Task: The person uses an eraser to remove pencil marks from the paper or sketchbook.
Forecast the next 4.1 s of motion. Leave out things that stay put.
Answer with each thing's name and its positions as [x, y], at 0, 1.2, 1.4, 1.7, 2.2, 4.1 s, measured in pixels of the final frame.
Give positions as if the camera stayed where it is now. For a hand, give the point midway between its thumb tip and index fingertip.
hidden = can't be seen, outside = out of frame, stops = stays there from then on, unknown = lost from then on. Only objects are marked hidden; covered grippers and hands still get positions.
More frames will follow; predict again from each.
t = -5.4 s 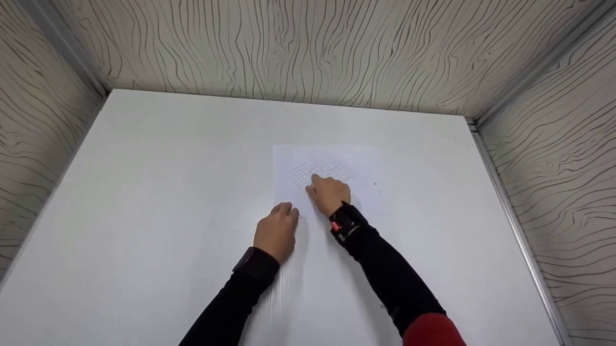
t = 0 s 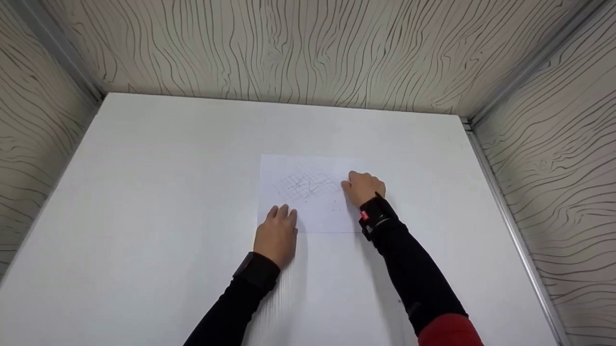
small eraser: [347, 181] [347, 182] [323, 187] [352, 179] [323, 189] hidden
right hand: [351, 194] [353, 195] [335, 199] [357, 194] [331, 201] unknown

